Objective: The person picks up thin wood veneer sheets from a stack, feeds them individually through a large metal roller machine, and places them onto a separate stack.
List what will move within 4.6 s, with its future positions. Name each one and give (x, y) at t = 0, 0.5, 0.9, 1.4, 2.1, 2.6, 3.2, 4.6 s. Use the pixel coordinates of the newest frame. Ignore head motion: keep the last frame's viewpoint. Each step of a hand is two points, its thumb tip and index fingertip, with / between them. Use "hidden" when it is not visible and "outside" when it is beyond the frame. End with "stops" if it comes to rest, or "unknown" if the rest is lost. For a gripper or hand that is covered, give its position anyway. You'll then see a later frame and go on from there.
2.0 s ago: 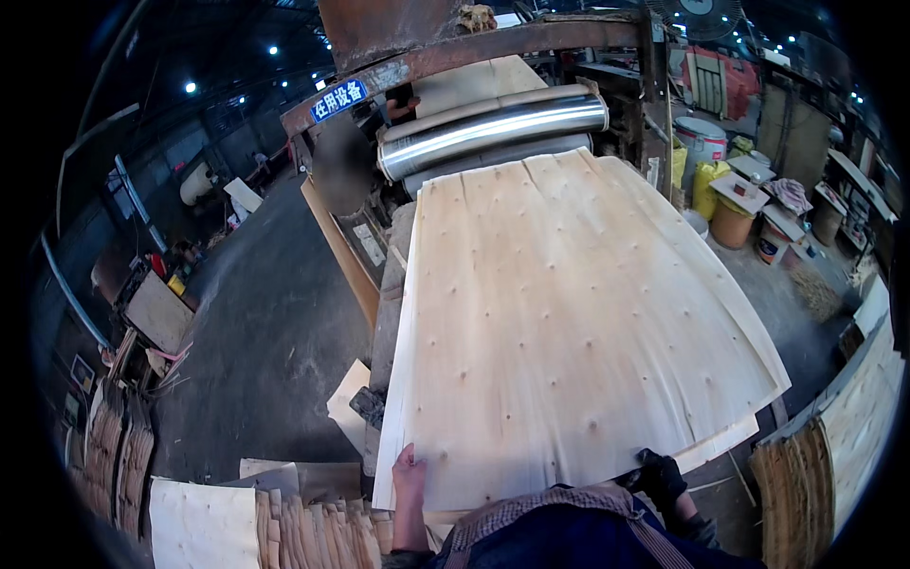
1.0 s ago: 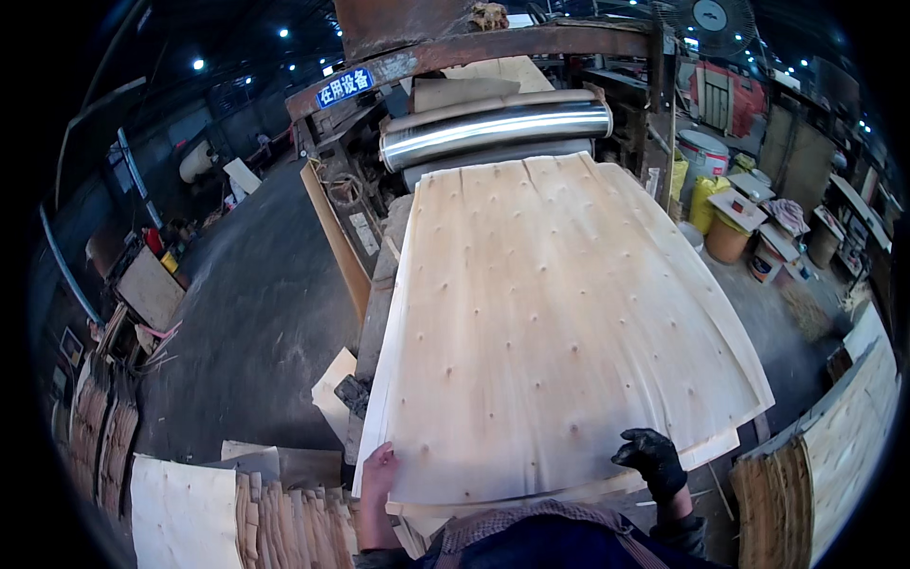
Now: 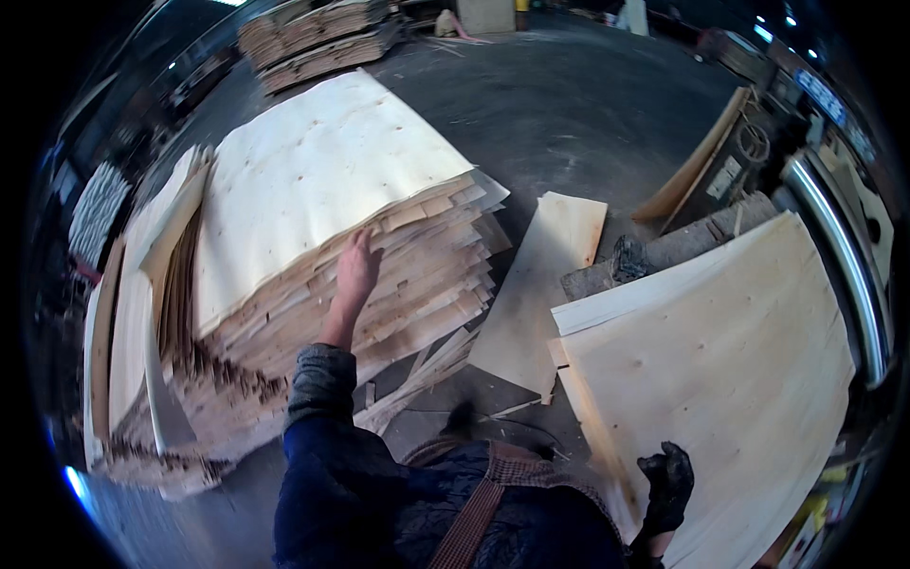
pale veneer sheet with orange spots: (306, 178) (320, 165) (327, 155) (315, 156) (349, 186) (460, 290) (445, 320) (742, 487)
left hand: (376, 255)/(370, 232) (372, 232)/(367, 206) (355, 214)/(364, 200) (348, 199)/(358, 185) (310, 282)/(307, 260) (224, 402)/(220, 388) (204, 386)/(207, 367) (459, 304)/(466, 283)
right hand: (675, 458)/(664, 447) (541, 395)/(535, 376) (495, 305)/(484, 306) (376, 172)/(367, 173) (409, 236)/(409, 233) (597, 383)/(594, 363) (585, 388)/(591, 378) outside

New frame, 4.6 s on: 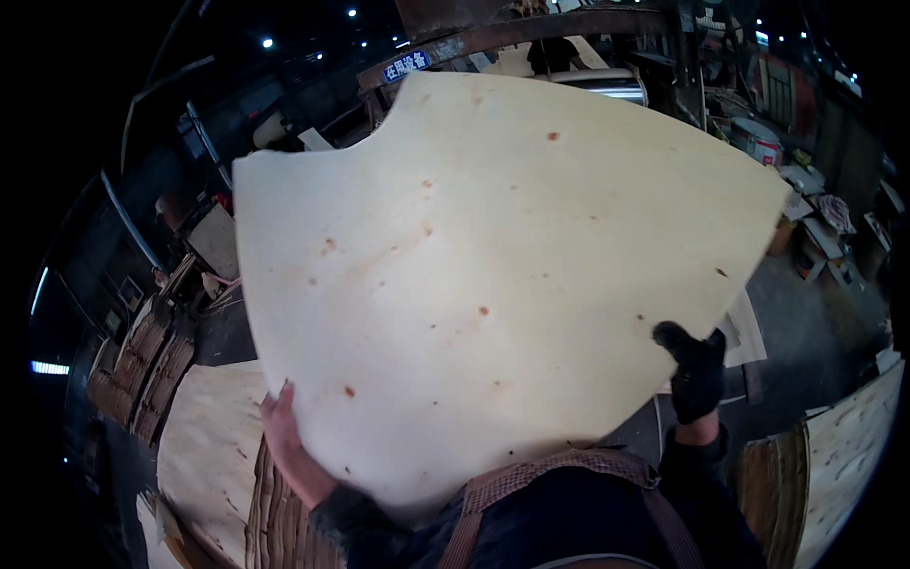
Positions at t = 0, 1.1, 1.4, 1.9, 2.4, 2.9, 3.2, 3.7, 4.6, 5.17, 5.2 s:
pale veneer sheet with orange spots: (476, 270) (548, 234) (536, 252) (508, 258) (546, 241) (574, 233) (569, 231) (559, 227) (570, 213) stops
left hand: (289, 385)/(290, 378) (442, 269)/(437, 277) (458, 292)/(446, 286) (459, 320)/(437, 309) (443, 333)/(422, 326) (434, 328)/(420, 317) (426, 311)/(428, 296) (392, 310)/(391, 289) (437, 347)/(425, 337) stops
right hand: (673, 336)/(661, 332) (719, 362)/(718, 357) (684, 352)/(678, 351) (633, 346)/(621, 354) (664, 379)/(641, 391) (633, 392)/(629, 400) (650, 382)/(643, 388) (607, 393)/(599, 400) (601, 307)/(596, 313) stops

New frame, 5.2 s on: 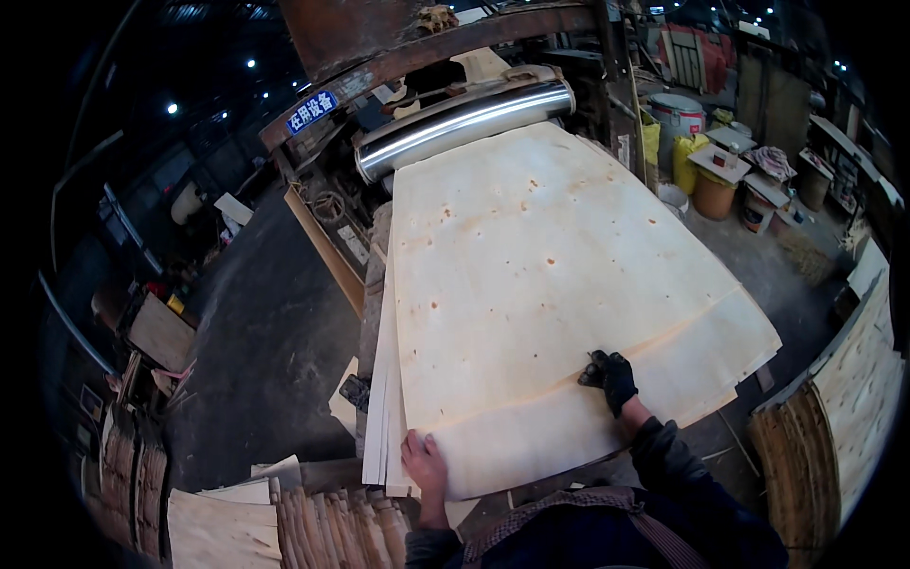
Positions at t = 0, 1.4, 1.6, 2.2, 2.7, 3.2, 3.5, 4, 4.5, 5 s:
pale veneer sheet with orange spots: (537, 256) (496, 262) (493, 265) (489, 263) (483, 267) (511, 241) (531, 233) (503, 237) (495, 207) (496, 184)
plain pale veneer sheet: hidden hidden hidden hidden hidden hidden hidden (535, 421) (531, 372) (528, 322)
left hand: (429, 440)/(412, 432) (434, 440)/(415, 431) (433, 440)/(416, 432) (434, 440)/(415, 431) (435, 440)/(415, 432) (430, 444)/(411, 437) (423, 444)/(405, 437) (406, 444)/(397, 428) (412, 449)/(403, 430) (414, 450)/(404, 434)
right hand: (597, 353)/(596, 359) (600, 352)/(603, 359) (601, 352)/(603, 357) (602, 349)/(603, 357) (604, 348)/(605, 357) (599, 355)/(600, 368) (597, 359)/(593, 368) (590, 322)/(589, 325) (552, 304)/(552, 308) (530, 263)/(523, 263)

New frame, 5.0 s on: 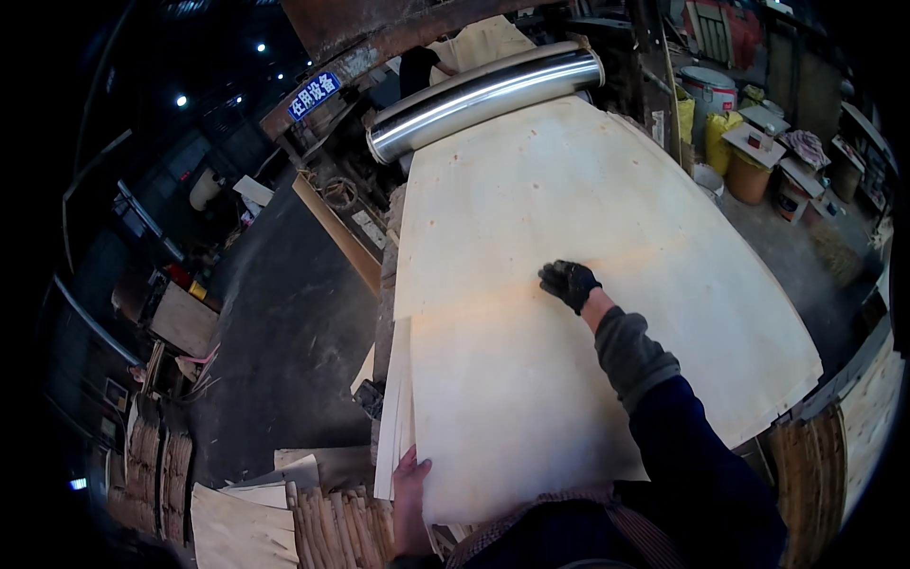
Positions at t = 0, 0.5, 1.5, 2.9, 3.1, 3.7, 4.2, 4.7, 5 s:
pale veneer sheet with orange spots: (519, 178) (489, 161) hidden hidden hidden hidden hidden hidden hidden
plain pale veneer sheet: (555, 327) (554, 315) (524, 207) hidden hidden hidden hidden hidden hidden
veneer sheet with brown streaks: hidden hidden (549, 346) (480, 272) (488, 222) (462, 171) hidden hidden hidden
pale veneer sheet with two dark knots: hidden hidden hidden (546, 433) (548, 365) (520, 334) (445, 359) (493, 209) (445, 183)
veneer sheet with large knot and brown stains: hidden hidden hidden hidden hidden hidden hidden (561, 346) (551, 316)
left hand: (430, 464)/(421, 445) (427, 470)/(417, 435) (452, 466)/(427, 448) (400, 426)/(389, 408) (442, 452)/(412, 433) (408, 455)/(401, 426) (364, 429)/(358, 400) (453, 459)/(428, 444) (453, 460)/(426, 445)
right hand: (558, 261)/(550, 260) (590, 428)/(574, 421) (578, 261)/(584, 267) (623, 321)/(621, 324) (581, 265)/(586, 271) (601, 456)/(580, 454) (689, 434)/(679, 443) (576, 257)/(582, 264) (532, 280)/(526, 278)

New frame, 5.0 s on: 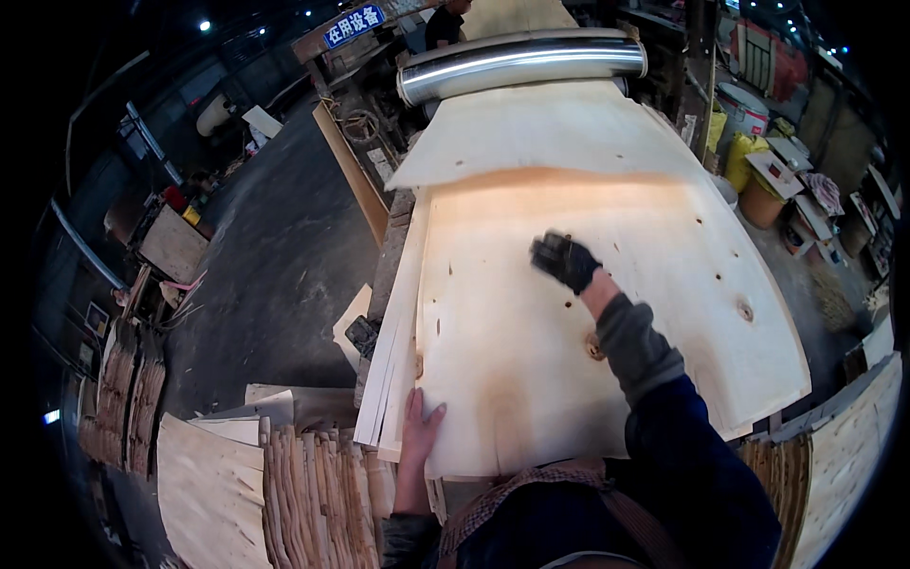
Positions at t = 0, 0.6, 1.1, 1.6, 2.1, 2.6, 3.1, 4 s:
veneer sheet with large knot and brown stains: (569, 277) (539, 268) (563, 200) (552, 138) (552, 138) hidden hidden hidden
veneer sheet with edge knot and brown stains: hidden hidden (559, 400) (584, 278) (557, 269) (530, 239) (549, 150) (504, 108)
pale veneer sheet with knots along a split end: hidden hidden hidden hidden hidden (544, 453) (569, 287) (541, 270)
left hand: (444, 409)/(417, 390) (418, 393)/(408, 356) (393, 383)/(380, 364) (435, 406)/(411, 390) (406, 406)/(403, 372) (368, 375)/(363, 348) (435, 408)/(413, 386) (378, 391)/(368, 343)
right hand: (555, 239)/(549, 236) (638, 443)/(617, 462) (643, 317)/(637, 329) (566, 206)/(560, 209) (597, 426)/(570, 432) (667, 396)/(656, 408) (605, 205)/(606, 210) (668, 439)/(642, 461)

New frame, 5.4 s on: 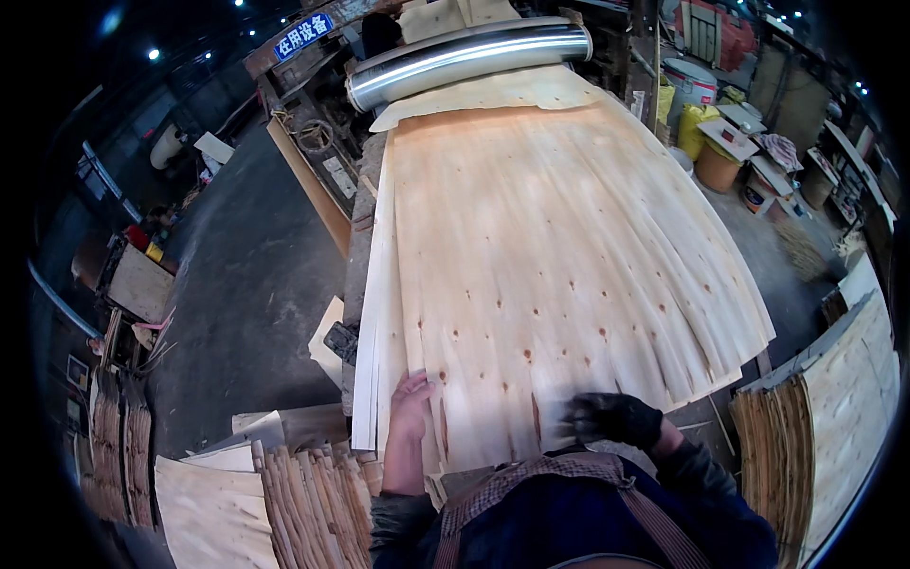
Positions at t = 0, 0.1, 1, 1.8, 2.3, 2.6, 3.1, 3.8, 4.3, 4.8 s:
tan veneer sheet with splits and reddish knots: (533, 249) (527, 251) (549, 193) (490, 84) (490, 84) (490, 84) hidden hidden hidden hidden
tan veneer sheet with small dimpled knots: hidden hidden (565, 388) (557, 242) (543, 237) (539, 228) (532, 173) (485, 93) (485, 93) hidden
tan veneer sheet with small knots and a hole: hidden hidden hidden hidden hidden hidden (543, 351) (531, 246) (520, 224) (517, 191)
left hand: (434, 386)/(422, 371) (433, 386)/(426, 372) (392, 322)/(385, 298) (415, 367)/(390, 349) (388, 355)/(383, 335) (368, 338)/(367, 311) (386, 357)/(367, 344) (395, 384)/(384, 359) (358, 357)/(351, 325) (386, 378)/(367, 363)
right hand: (600, 398)/(577, 400) (626, 407)/(604, 421) (603, 340)/(593, 348) (509, 235)/(504, 237) (586, 396)/(572, 401) (614, 394)/(603, 408) (594, 273)/(589, 277) (537, 322)/(526, 315) (631, 384)/(621, 395) (589, 283)/(586, 291)

